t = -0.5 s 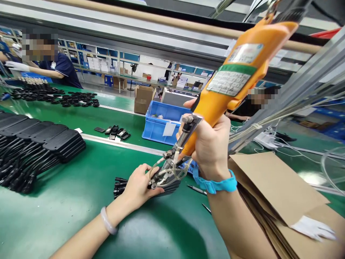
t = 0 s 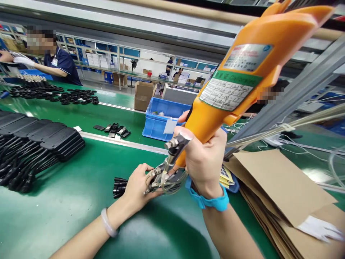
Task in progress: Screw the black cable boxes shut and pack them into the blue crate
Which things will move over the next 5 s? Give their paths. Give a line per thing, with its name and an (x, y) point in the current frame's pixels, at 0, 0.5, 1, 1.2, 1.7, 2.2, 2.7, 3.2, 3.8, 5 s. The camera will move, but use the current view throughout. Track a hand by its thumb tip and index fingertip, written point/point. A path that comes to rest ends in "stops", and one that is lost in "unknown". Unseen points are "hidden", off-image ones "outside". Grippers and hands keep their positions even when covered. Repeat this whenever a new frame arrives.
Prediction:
orange electric screwdriver: (226, 97) outside (253, 103) (249, 110) (255, 121) (279, 77) (236, 100) (232, 107) hidden (194, 93)
black cable box: (162, 178) (147, 153) (143, 157) stops
right hand: (177, 127)/(183, 124) (252, 85)/(256, 79) (214, 119)/(216, 113) (211, 124)/(212, 118) (212, 134)/(214, 132) (300, 77)/(230, 91) (244, 103)/(204, 111) (235, 111)/(202, 118) unknown

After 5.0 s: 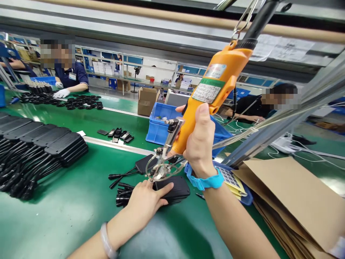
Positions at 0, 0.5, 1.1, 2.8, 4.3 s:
orange electric screwdriver: (204, 99) (188, 104) outside outside hidden
black cable box: (172, 187) (172, 187) (170, 185) (147, 161) (148, 161)
left hand: (164, 201)/(170, 184) (162, 201)/(170, 184) (164, 199)/(163, 174) (142, 170)/(140, 153) (162, 203)/(168, 188)
right hand: (204, 102)/(179, 113) (184, 111)/(169, 124) unknown

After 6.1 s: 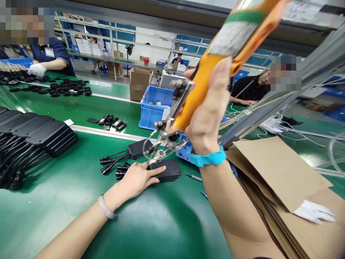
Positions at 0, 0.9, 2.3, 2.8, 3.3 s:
orange electric screwdriver: hidden (192, 84) (226, 74) (205, 100) (297, 64)
black cable box: (164, 169) (164, 169) (164, 169) (164, 169) (145, 147)
left hand: (158, 180)/(165, 167) (158, 181)/(165, 168) (160, 180)/(159, 162) unknown

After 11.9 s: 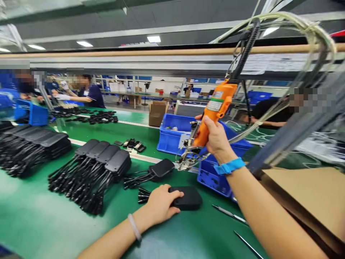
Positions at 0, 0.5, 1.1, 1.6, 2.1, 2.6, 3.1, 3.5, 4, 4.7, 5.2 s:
orange electric screwdriver: (212, 114) (232, 125) (226, 132) (274, 110) (233, 133) (228, 137) (255, 103) (199, 126) (186, 128) (222, 122) (205, 138)
left hand: (179, 215)/(182, 194) (178, 209)/(182, 195) (178, 210)/(183, 196) (174, 204)/(178, 190) (172, 202)/(176, 189) (170, 203)/(175, 188) (174, 203)/(181, 189) (176, 201)/(183, 189) (177, 201)/(183, 190) (178, 202)/(172, 184) (178, 202)/(174, 182)
right hand: (205, 116)/(198, 119) (234, 126)/(211, 126) (227, 136)/(209, 139) (271, 123)/(234, 120) (236, 137)/(212, 136) (229, 145)/(208, 145) (255, 114)/(221, 112) (200, 129)/(187, 129) (185, 133)/(177, 138) (223, 128)/(201, 128) (202, 145)/(190, 146)

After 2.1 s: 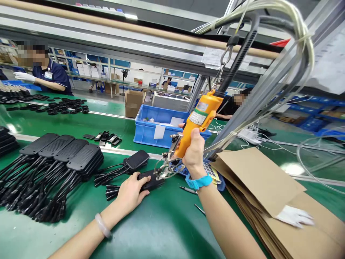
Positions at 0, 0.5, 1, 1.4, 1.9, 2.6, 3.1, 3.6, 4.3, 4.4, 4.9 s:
orange electric screwdriver: (196, 122) (192, 127) (213, 94) (169, 117) (157, 118) (186, 112) (173, 128) (213, 121) (200, 125) (199, 127) (200, 131)
black cable box: (150, 179) (150, 179) (150, 179) (150, 179) (150, 179) (150, 179) (150, 179) (154, 174) (139, 155) stops
left hand: (146, 191)/(149, 178) (144, 192)/(149, 177) (148, 191)/(154, 177) (150, 189)/(156, 177) (150, 189)/(156, 177) (151, 190)/(146, 173) (151, 190)/(148, 171) (147, 182)/(145, 169) (151, 192)/(155, 180) stops
right hand: (198, 126)/(180, 126) (192, 133)/(177, 135) (212, 104)/(187, 102) (168, 120)/(158, 120) (155, 123)/(149, 129) (187, 118)/(169, 118) (169, 135)/(160, 136) (212, 129)/(187, 127) (202, 130)/(184, 128) (202, 131)/(184, 129) (199, 136)/(183, 135)

